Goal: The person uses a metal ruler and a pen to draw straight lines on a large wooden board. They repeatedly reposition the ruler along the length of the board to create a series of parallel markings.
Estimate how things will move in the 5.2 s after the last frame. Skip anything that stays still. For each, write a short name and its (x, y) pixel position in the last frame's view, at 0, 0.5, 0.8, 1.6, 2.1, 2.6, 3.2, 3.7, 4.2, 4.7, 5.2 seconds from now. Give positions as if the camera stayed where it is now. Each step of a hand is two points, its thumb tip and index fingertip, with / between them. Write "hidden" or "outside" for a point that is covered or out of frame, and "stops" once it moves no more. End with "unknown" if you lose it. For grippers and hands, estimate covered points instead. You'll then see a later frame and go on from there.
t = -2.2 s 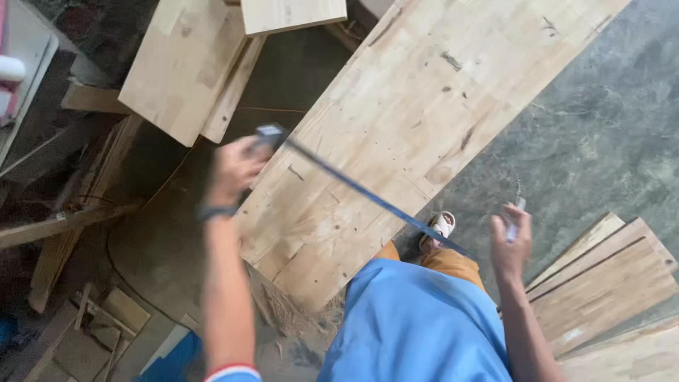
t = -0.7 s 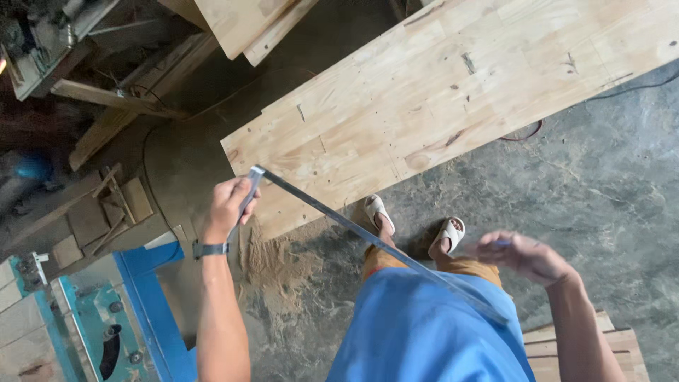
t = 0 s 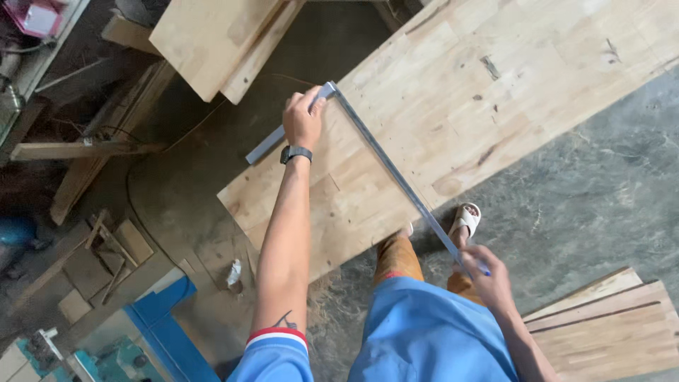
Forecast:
blue and white pen: (477, 264) (529, 127) (530, 127) (530, 128) (541, 135) (376, 91) (371, 90) (365, 78) (382, 102) (363, 85) (392, 128)
left hand: (323, 99)/(320, 88) (327, 94)/(327, 84) (329, 90)/(329, 81) (329, 89)/(330, 78) (326, 94)/(326, 81) stops
right hand: (459, 257)/(459, 249) (503, 146)/(512, 125) (501, 146)/(513, 127) (501, 148)/(513, 128) (508, 146)/(532, 118) (360, 88)/(355, 89) (358, 90)/(353, 93) (352, 83)/(351, 89) (369, 109)/(369, 117) (350, 88)/(353, 94) (379, 132)/(378, 136)

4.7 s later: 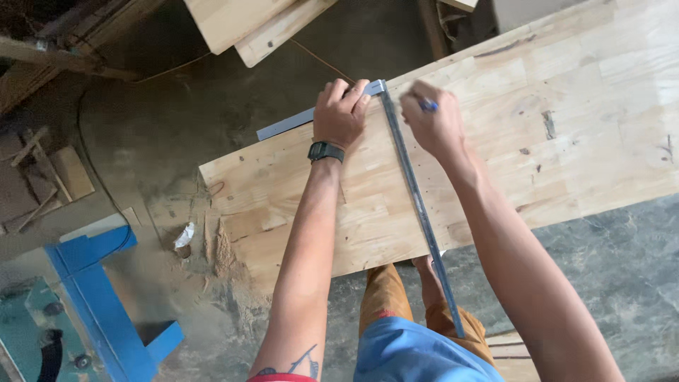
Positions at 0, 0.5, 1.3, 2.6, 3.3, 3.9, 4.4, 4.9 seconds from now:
metal L-shaped square ruler: (416, 193) (417, 196) (414, 192) (373, 151) (389, 158) (405, 154) (404, 151) (407, 157)
blue and white pen: (420, 103) (438, 163) (514, 196) (524, 202) stops
left hand: (368, 94)/(365, 81) (368, 96)/(366, 81) (349, 91)/(347, 100) (411, 256)/(414, 250) (421, 277)/(438, 265) (409, 266)/(441, 256) (399, 269)/(433, 257) (403, 269)/(438, 256)
right hand: (405, 103)/(403, 109) (422, 163)/(418, 166) (506, 194)/(506, 184) (509, 204)/(510, 198) stops

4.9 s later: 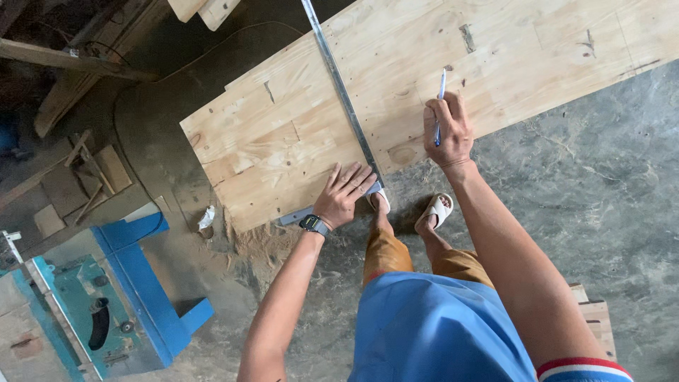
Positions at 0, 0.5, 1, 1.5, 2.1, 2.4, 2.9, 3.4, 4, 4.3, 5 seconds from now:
metal L-shaped square ruler: (339, 85) (337, 80) (339, 78) (338, 78) (340, 84) (340, 85) (341, 80) (439, 80) outside outside outside
blue and white pen: (440, 107) (441, 108) (441, 107) (441, 108) (441, 107) (442, 106) (440, 112) (594, 203) outside outside outside
left hand: (352, 193)/(377, 175) (353, 191)/(378, 174) (353, 194)/(381, 174) (352, 195)/(380, 174) (351, 195)/(379, 173) (352, 196)/(380, 174) (351, 194)/(380, 174) (452, 201)/(479, 187) (587, 129)/(641, 90) (581, 113)/(651, 72) (572, 115)/(638, 67)
right hand: (428, 108)/(427, 106) (428, 109)/(427, 107) (428, 109)/(427, 108) (429, 108)/(428, 107) (430, 108)/(428, 106) (429, 110)/(429, 107) (432, 116)/(433, 102) (583, 198)/(590, 186) outside outside outside

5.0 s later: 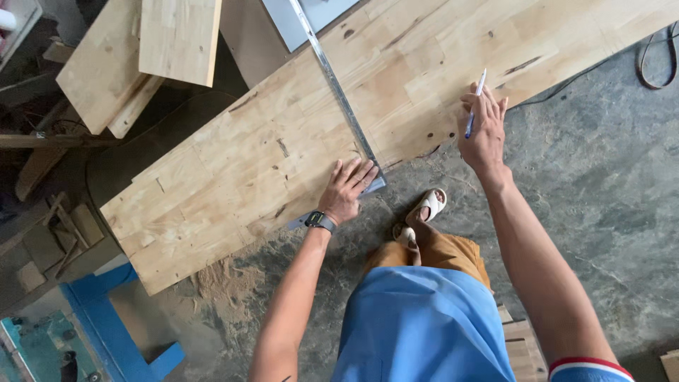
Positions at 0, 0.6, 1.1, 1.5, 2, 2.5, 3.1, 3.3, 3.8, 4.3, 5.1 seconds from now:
blue and white pen: (475, 103) (471, 108) (473, 109) (471, 108) (470, 107) (471, 107) (472, 108) (472, 108) (471, 108) (471, 108) (434, 113)
right hand: (457, 114)/(462, 99) (452, 123)/(457, 107) (455, 124)/(459, 107) (452, 124)/(458, 107) (451, 124)/(457, 106) (452, 125)/(458, 108) (454, 126)/(458, 105) (454, 126)/(458, 106) (453, 126)/(458, 107) (453, 126)/(458, 107) (418, 96)/(407, 103)

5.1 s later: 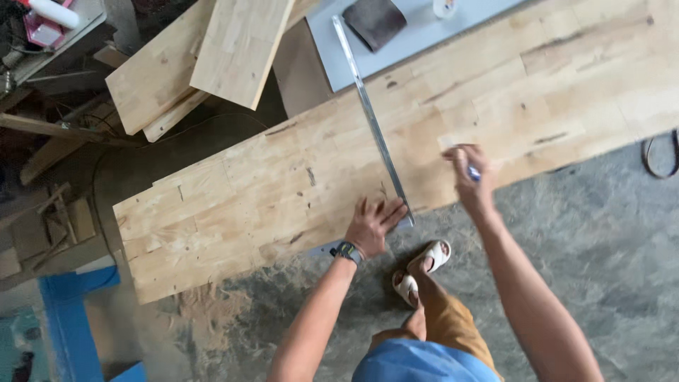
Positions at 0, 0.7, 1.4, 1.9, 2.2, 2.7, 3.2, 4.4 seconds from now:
metal L-shaped square ruler: (376, 129) (372, 122) (377, 135) (378, 137) (378, 136) (379, 140) (342, 170) (595, 54)
blue and white pen: (469, 168) (382, 84) (395, 122) (394, 113) (416, 171) (445, 234) (582, 357) (634, 176)
left hand: (379, 232)/(408, 205) (392, 229)/(402, 206) (381, 223)/(402, 204) (383, 222)/(403, 204) (379, 227)/(404, 204) (380, 229)/(404, 207) (334, 249)/(339, 235) (544, 196)/(575, 170)
right hand: (455, 150)/(443, 155) (367, 82)/(365, 83) (390, 127)/(389, 140) (384, 111)/(386, 123) (401, 175)/(402, 180) (433, 236)/(438, 245) (568, 336)/(557, 334) (623, 159)/(618, 167)

